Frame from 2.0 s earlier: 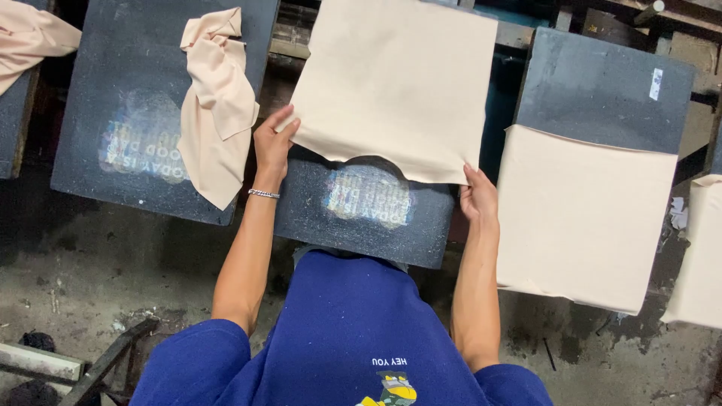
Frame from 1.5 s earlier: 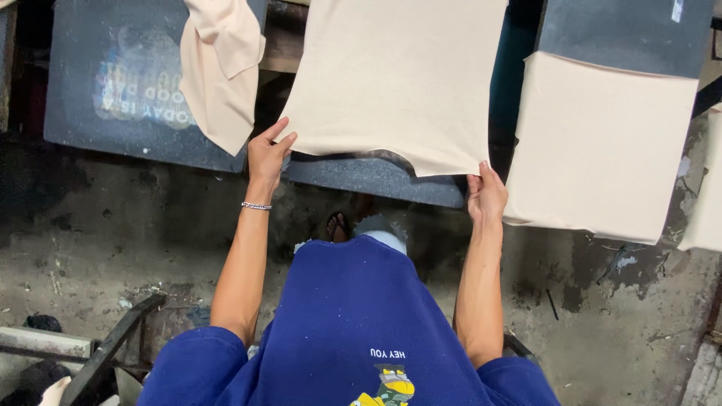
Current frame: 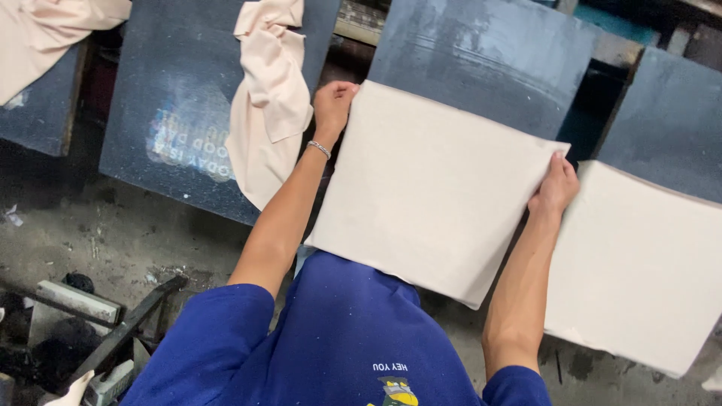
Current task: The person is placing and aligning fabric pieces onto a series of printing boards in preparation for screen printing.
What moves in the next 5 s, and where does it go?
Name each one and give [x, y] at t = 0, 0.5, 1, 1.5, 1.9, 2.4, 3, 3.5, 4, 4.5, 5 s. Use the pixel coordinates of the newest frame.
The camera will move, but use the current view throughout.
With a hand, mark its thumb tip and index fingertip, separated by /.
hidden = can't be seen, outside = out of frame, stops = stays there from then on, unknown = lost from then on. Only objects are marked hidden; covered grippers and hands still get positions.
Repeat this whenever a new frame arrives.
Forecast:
cream fabric piece: [434, 186] [453, 194] stops
cream fabric piece: [269, 101] [283, 101] [237, 125] [228, 157] [216, 173] [160, 165] outside [216, 11] [187, 108] [189, 151] [203, 132]
left hand: [356, 87]/[355, 90] [266, 42]/[250, 27] [137, 94]/[150, 97] [123, 151]/[122, 133] [189, 140]/[193, 142] outside outside [108, 64]/[103, 46] [93, 147]/[87, 125] [107, 186]/[101, 166] [95, 177]/[96, 160]
right hand: [558, 152]/[553, 155] [535, 170]/[529, 170] [172, 155]/[180, 152] [123, 198]/[138, 196] [120, 229]/[137, 223] [194, 177]/[205, 176] outside [309, 121]/[321, 119] [282, 200]/[287, 205] [263, 242]/[266, 246] [276, 224]/[281, 227]

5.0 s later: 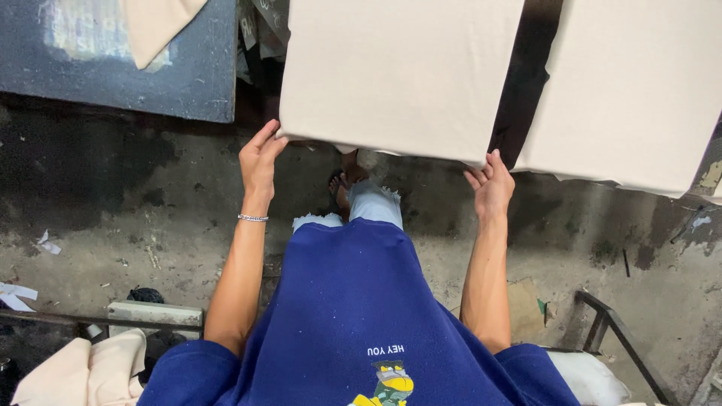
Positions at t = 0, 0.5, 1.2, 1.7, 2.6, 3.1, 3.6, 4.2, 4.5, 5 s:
cream fabric piece: [395, 62] [407, 39] [415, 59] stops
cream fabric piece: [158, 23] [158, 23] outside outside [193, 90] outside outside outside [134, 3] [139, 12]
left hand: [286, 137]/[274, 120] outside outside outside outside outside outside outside [5, 97]/outside outside
right hand: [496, 149]/[486, 155] outside outside outside/[113, 14] [79, 29]/[85, 74] outside outside [214, 81]/[224, 88] [202, 112]/[210, 117] [220, 124]/[231, 130]

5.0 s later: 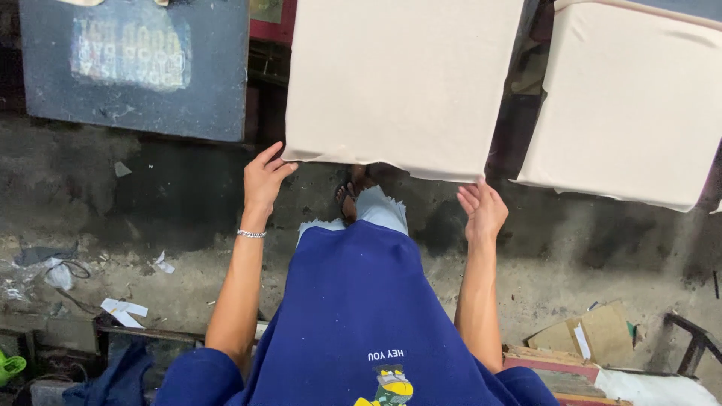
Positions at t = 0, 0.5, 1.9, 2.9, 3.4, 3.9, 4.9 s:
cream fabric piece: outside outside [128, 13] [133, 85] [50, 36] outside outside
left hand: [296, 163]/[277, 139] outside [77, 106]/[72, 109] [39, 81]/[88, 82] outside outside outside
right hand: [483, 176]/[479, 179] outside/[515, 1] [62, 53]/[67, 65] [95, 147]/[100, 166] [137, 55]/[154, 29] outside [257, 87]/[260, 94]

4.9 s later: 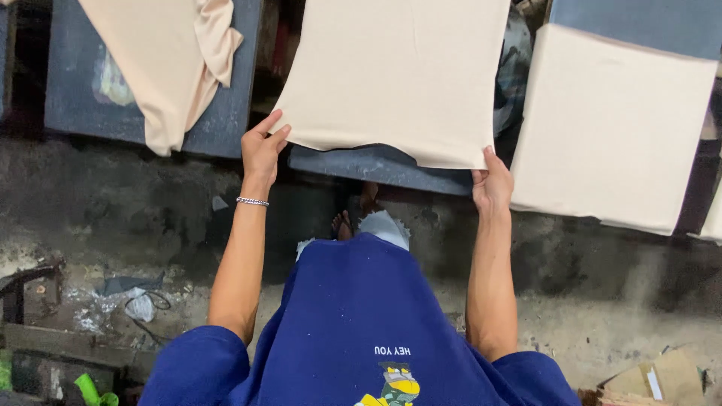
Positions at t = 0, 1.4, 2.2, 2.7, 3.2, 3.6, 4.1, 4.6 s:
cream fabric piece: [395, 73] [398, 99] stops
cream fabric piece: [164, 56] [164, 56] [176, 35] outside outside outside outside [138, 45]
left hand: [290, 127]/[279, 110] [380, 63]/[365, 31] outside outside outside outside [5, 35]/outside [23, 118]/[20, 106]
right hand: [488, 148]/[485, 154] [438, 66]/[461, 40] outside outside outside [238, 4]/[250, 9] [232, 84]/[235, 76] [238, 132]/[242, 127]

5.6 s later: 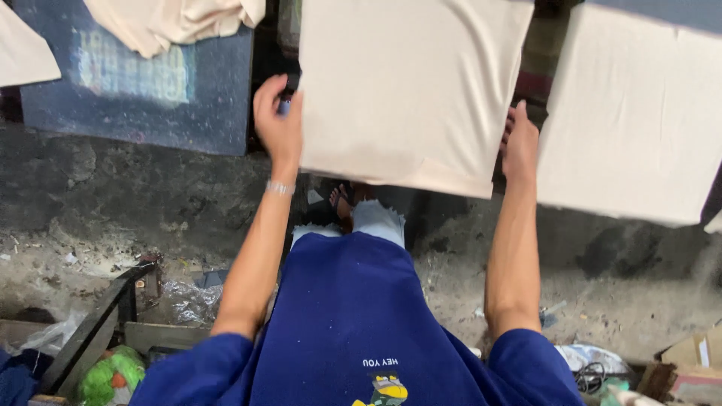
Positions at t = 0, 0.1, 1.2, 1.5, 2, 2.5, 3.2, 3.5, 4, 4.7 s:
cream fabric piece: [406, 90] [406, 90] [404, 76] [406, 76] [413, 84] stops
cream fabric piece: [175, 20] [175, 20] [175, 20] [175, 20] [175, 20] outside [92, 47] [104, 57] [118, 73] [52, 81]
cream fabric piece: [20, 51] [20, 51] [20, 51] [20, 51] [20, 51] [20, 51] [20, 51] outside outside outside
left hand: [301, 93]/[288, 78] [306, 45]/[295, 29] outside outside outside outside [18, 136]/[12, 131] outside [53, 114]/[60, 102] outside
right hand: [523, 101]/[502, 107] [530, 73]/[498, 81] [538, 4]/[559, 13] outside/[551, 0] outside [360, 61]/[374, 40] [107, 81]/[99, 80] [66, 135]/[82, 133] [91, 149]/[104, 157] [102, 124]/[128, 118]

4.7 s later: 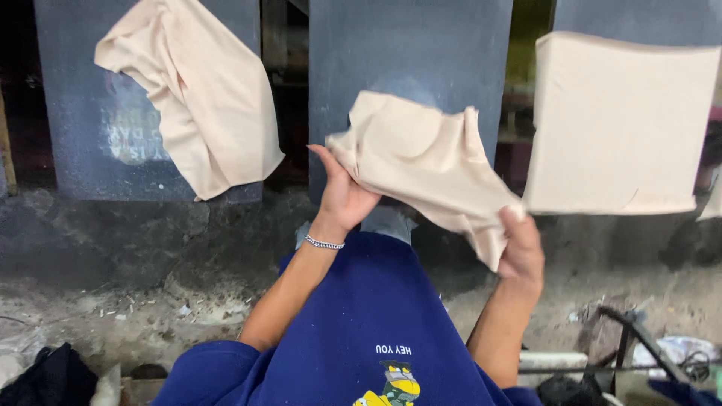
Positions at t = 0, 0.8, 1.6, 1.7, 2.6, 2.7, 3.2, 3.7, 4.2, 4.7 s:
cream fabric piece: [423, 164] outside [408, 112] [407, 125] [408, 113] [408, 113] [406, 108] [391, 114] stops
cream fabric piece: [203, 96] [203, 96] [203, 96] [203, 96] [203, 96] [203, 96] [203, 96] [203, 96] [256, 80] [231, 119]
left hand: [307, 139]/[370, 120] outside [310, 170]/[299, 157] [310, 183]/[298, 169] [310, 116]/[302, 101] [319, 61]/[309, 41] [296, 18]/[300, 20] [238, 22]/[226, 8] [136, 61]/[143, 62] [98, 147]/[135, 141]
right hand: [497, 195]/[489, 186] outside [504, 177]/[502, 180] [502, 188]/[500, 192] [515, 134]/[510, 132] [515, 84]/[505, 101] [530, 28]/[531, 36] [525, 25]/[524, 34] [177, 133]/[171, 141] [114, 172]/[136, 155]

